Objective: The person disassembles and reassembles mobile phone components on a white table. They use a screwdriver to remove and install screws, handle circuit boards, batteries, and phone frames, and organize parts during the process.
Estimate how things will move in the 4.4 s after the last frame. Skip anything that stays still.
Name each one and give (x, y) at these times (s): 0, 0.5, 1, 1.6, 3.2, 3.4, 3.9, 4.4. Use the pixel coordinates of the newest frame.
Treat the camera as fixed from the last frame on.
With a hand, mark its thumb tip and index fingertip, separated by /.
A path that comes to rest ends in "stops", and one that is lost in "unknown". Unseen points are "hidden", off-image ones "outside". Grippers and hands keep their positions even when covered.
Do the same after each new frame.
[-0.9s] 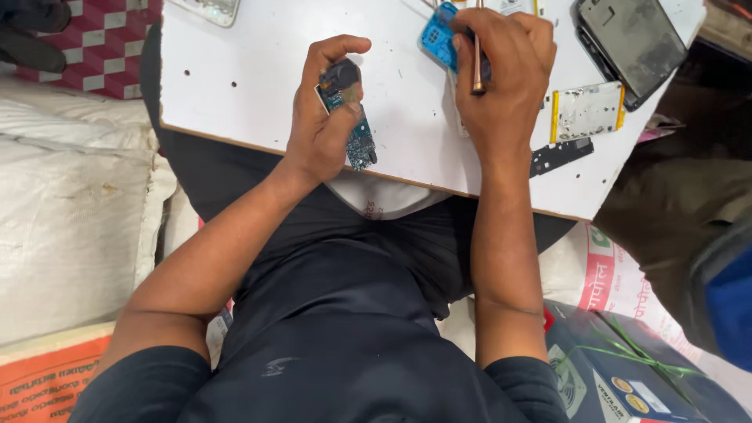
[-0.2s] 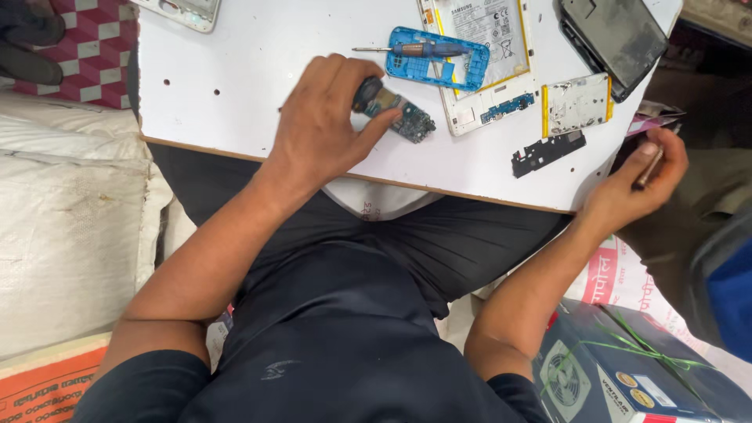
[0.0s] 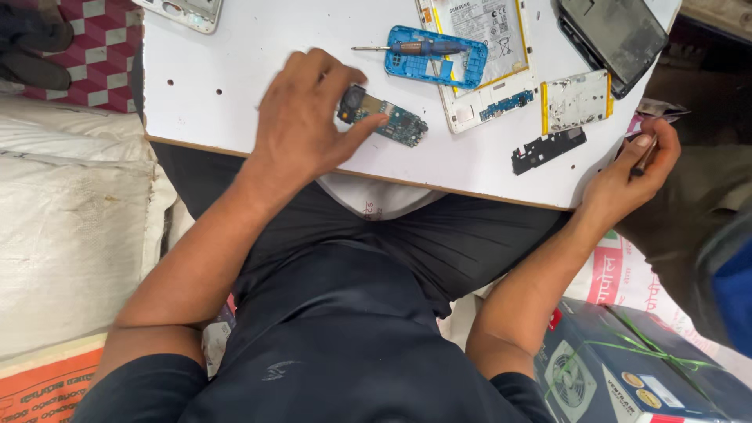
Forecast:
small blue-green phone circuit board: (384, 116) (389, 114) (389, 114) (389, 114) (402, 84) (406, 85) (392, 66) (392, 66)
slim copper precision screwdriver: (645, 156) (641, 147) (651, 159) (640, 146) (519, 67) (474, 75) (551, 48) (566, 63)
blue plastic phone casing: (436, 58) (436, 58) (436, 58) (436, 58) (468, 73) (455, 73) (522, 47) (532, 54)
blue-handled screwdriver: (417, 48) (417, 48) (417, 48) (417, 48) (457, 68) (439, 70) (517, 26) (533, 38)
white table: (394, 76) (406, 66) (406, 64) (402, 62) (381, 122) stops
left hand: (378, 118)/(356, 78) (185, 7)/(179, 22) (177, 9)/(184, 5) outside (374, 95)/(381, 63) (376, 92)/(387, 72) unknown
right hand: (644, 138)/(652, 126) (635, 138)/(644, 124) (645, 129)/(646, 122) (636, 129)/(642, 119) (466, 76)/(495, 44) (433, 100)/(456, 55) (484, 76)/(544, 23) (497, 80)/(555, 34)

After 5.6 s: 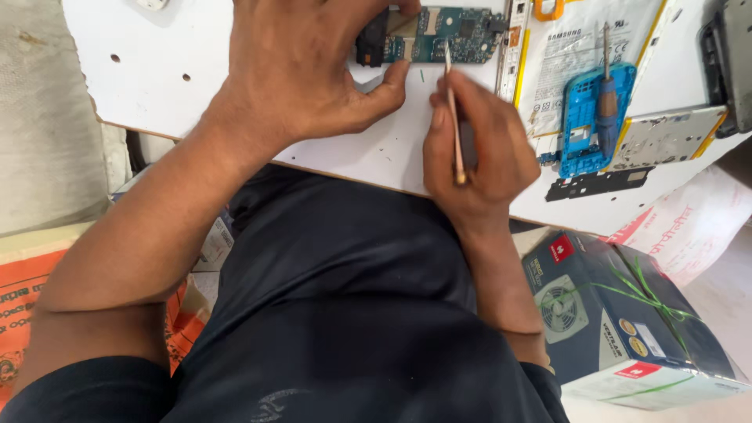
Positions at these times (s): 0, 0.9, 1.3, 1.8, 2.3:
slim copper precision screwdriver: (454, 114) (450, 99) (462, 104) (482, 100) (481, 99)
left hand: (385, 62)/(387, 21) (381, 62)/(382, 13) (379, 64)/(380, 8) stops
right hand: (445, 98)/(460, 69) (446, 77)/(456, 54) (454, 86)/(458, 66) (481, 76)/(486, 53) (480, 77)/(484, 53)

